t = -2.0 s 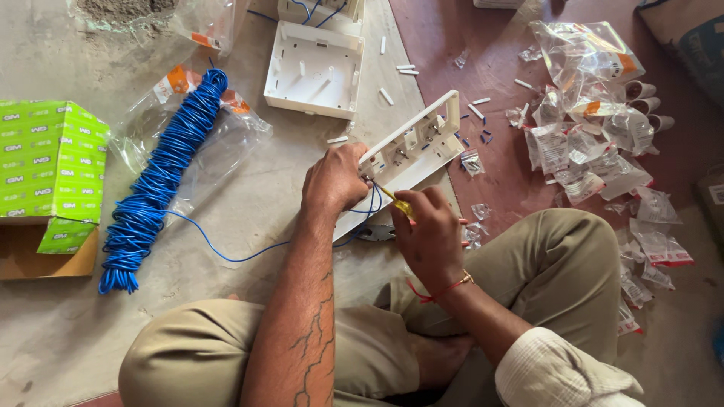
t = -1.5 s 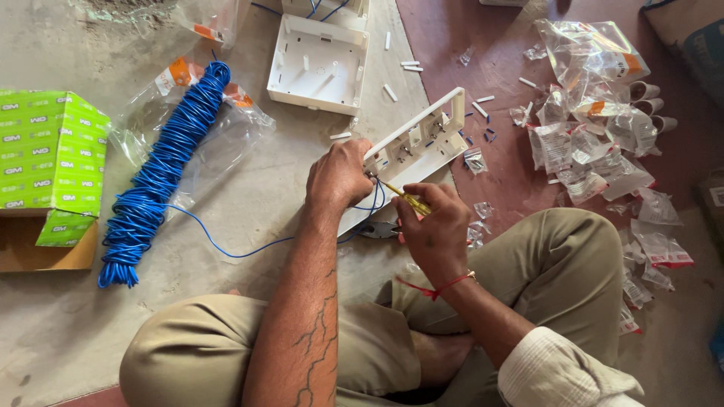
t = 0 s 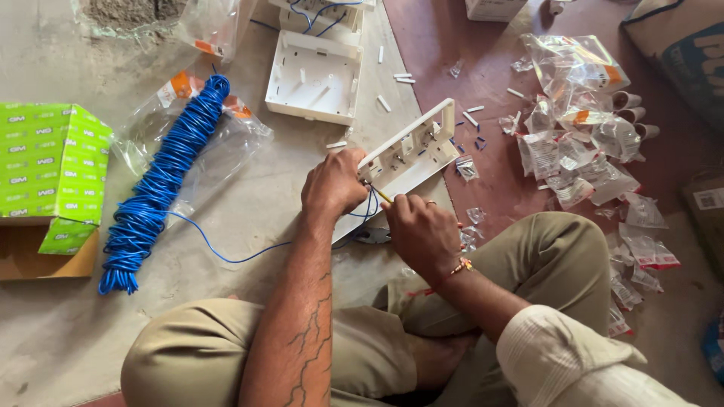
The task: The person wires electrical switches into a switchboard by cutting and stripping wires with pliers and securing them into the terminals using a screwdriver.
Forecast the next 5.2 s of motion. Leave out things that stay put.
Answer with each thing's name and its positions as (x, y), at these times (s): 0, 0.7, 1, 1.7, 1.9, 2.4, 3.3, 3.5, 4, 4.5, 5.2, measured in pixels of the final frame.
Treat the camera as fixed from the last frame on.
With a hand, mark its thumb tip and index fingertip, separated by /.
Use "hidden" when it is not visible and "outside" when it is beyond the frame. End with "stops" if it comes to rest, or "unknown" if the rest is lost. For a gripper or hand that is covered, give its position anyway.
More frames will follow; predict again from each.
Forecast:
long white switchboard: (403, 159) (401, 166) (399, 166) (400, 166) (396, 166) (376, 185) (365, 177) (362, 184) (365, 182) (356, 175) (360, 171)
yellow screwdriver: (386, 198) (384, 200) (382, 203) (382, 202) (380, 200) (473, 140) (453, 130) (450, 134) (445, 140) (442, 151) (429, 186)
left hand: (365, 188)/(366, 168) (355, 189)/(365, 169) (357, 188)/(364, 170) (353, 189)/(363, 170) (352, 189)/(360, 170) (350, 208)/(343, 186) (284, 209)/(280, 214) (283, 216)/(283, 224) (291, 216)/(281, 221) (275, 209)/(273, 193) (311, 227)/(299, 226)
right hand: (381, 207)/(401, 210) (383, 204)/(398, 217) (389, 197)/(382, 218) (381, 206)/(393, 221) (382, 201)/(388, 218) (455, 152)/(460, 149) (433, 138)/(437, 136) (434, 134)/(435, 141) (431, 148)/(433, 149) (425, 164)/(432, 163) (386, 233)/(393, 220)

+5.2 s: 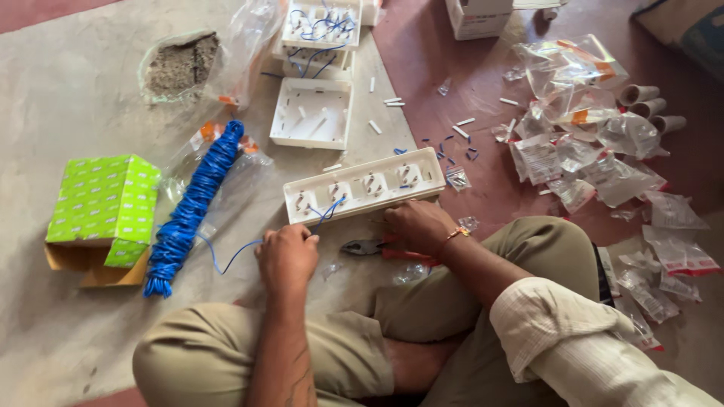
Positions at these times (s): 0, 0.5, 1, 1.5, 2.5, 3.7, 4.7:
yellow screwdriver: (417, 198) (399, 227) stops
red-handled pliers: (387, 248) (387, 248) (387, 248) (387, 248) (387, 246) (373, 222) (379, 217)
left hand: (318, 238)/(310, 237) (328, 213)/(323, 213) (376, 219)/(381, 201) (335, 220)/(335, 212) (365, 213)/(359, 208) (342, 176)/(336, 178) (358, 183)/(353, 184)
right hand: (392, 241)/(398, 229) (403, 195)/(397, 187) (403, 200)/(394, 187) (379, 203)/(379, 198) (389, 255)/(410, 238) (373, 244)/(375, 251) (369, 233)/(384, 250)

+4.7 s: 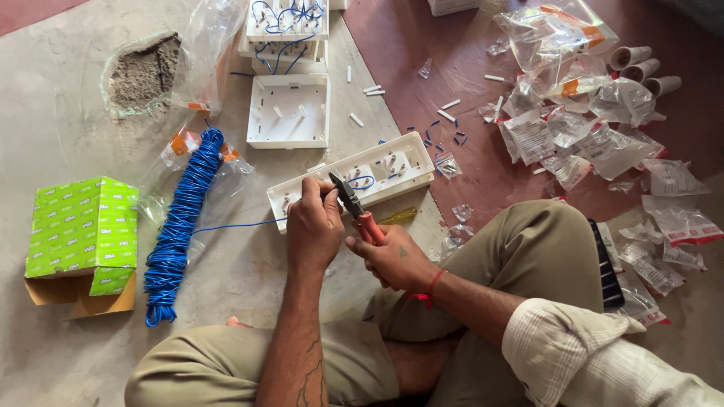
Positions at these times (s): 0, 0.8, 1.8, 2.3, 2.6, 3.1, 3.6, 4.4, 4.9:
red-handled pliers: (362, 217) (347, 269) (342, 270) (335, 284) (370, 213) (374, 172) (360, 179) (352, 182) (349, 186)
coil of blue wire: (181, 224) (181, 216) (177, 290) (204, 230) stops
short piece of blue wire: (362, 182) (344, 222) (344, 222) (345, 222) (361, 236) (312, 159) (313, 177) (309, 185) (315, 191)
left hand: (332, 187)/(327, 188) (48, 211)/(52, 223) (267, 169)/(268, 171) (313, 218)/(326, 203) (365, 232)/(368, 228) (314, 176)/(322, 159) (311, 186)/(322, 173) (318, 169)/(323, 176) (316, 179)/(330, 185)
right hand: (349, 238)/(367, 255) (371, 287)/(366, 253) (351, 282)/(359, 269) (358, 292)/(363, 283) (393, 210)/(368, 232) (378, 196)/(369, 189) (371, 200)/(362, 185) (367, 197)/(367, 188) (358, 208)/(351, 199)

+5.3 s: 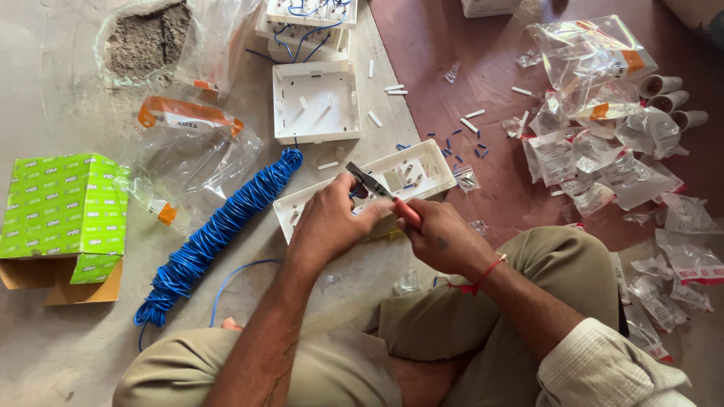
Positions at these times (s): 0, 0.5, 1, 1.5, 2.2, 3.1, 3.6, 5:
red-handled pliers: (393, 201) (399, 208) (399, 196) (390, 192) (391, 192) (402, 189) (395, 232) (393, 273)
short piece of blue wire: (354, 196) (352, 196) (331, 160) (341, 187) (355, 180) (318, 167) (296, 158) (371, 212)
left hand: (384, 205)/(356, 198) (393, 205)/(361, 208) (352, 178)/(334, 174) (333, 162)/(333, 139) (355, 167)/(351, 168) (386, 182)/(358, 190) (328, 140)/(291, 170) (365, 205)/(365, 212)
right hand: (397, 221)/(398, 217) (404, 235)/(408, 250) (396, 215)/(386, 223) (389, 213)/(392, 222) (399, 215)/(396, 183) (413, 212)/(413, 206) (402, 234)/(413, 236) (387, 213)/(380, 201)

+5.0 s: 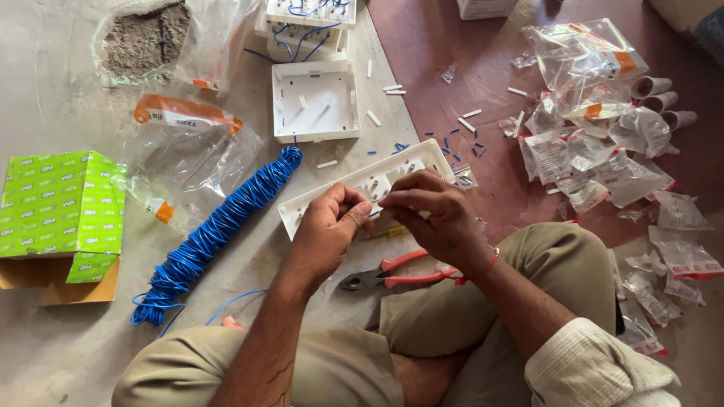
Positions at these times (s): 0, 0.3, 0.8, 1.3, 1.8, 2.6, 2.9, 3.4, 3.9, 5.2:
left hand: (368, 204)/(368, 210) (371, 210)/(372, 215) (367, 219)/(376, 218) (377, 216)/(377, 212) (369, 201)/(372, 198) (372, 199)/(376, 199) (374, 202)/(380, 202) (369, 194)/(374, 193) (372, 198)/(380, 196) (374, 198)/(379, 198)
right hand: (390, 212)/(384, 199) (390, 212)/(382, 200) (390, 221)/(385, 212) (392, 219)/(398, 215) (409, 206)/(389, 190) (418, 195)/(399, 180) (394, 206)/(402, 209) (388, 204)/(393, 182) (398, 192)/(390, 205) (390, 207)/(390, 201)

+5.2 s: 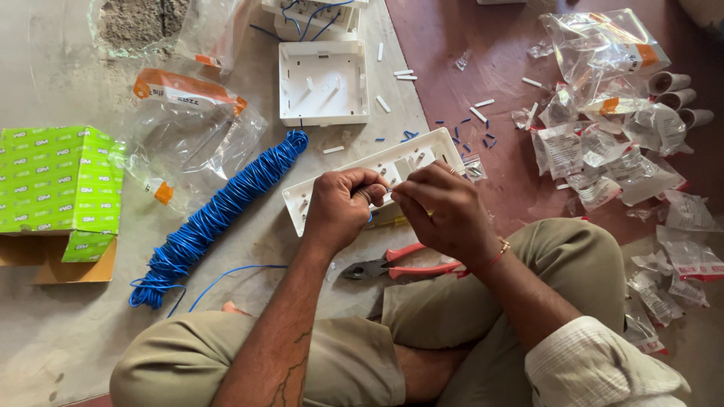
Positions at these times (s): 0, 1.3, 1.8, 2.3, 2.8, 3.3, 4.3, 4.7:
yellow screwdriver: (396, 220) (396, 220) (395, 223) (394, 225) (407, 171) (382, 172) (360, 177) (352, 179)
short piece of blue wire: (379, 200) (389, 180) (383, 173) (385, 177) stops
left hand: (381, 189)/(386, 188) (389, 179)/(386, 175) (387, 178)/(380, 172) (391, 185)/(387, 173) (394, 185)/(389, 174) (390, 180)/(391, 177) (394, 179)/(392, 177) (397, 181)/(393, 179)
right hand: (398, 199)/(400, 193) (412, 189)/(414, 194) (409, 226)/(404, 220) (408, 237)/(414, 229) (413, 180)/(417, 165) (411, 179)/(418, 163) (408, 172)/(414, 154) (389, 175)/(404, 166)

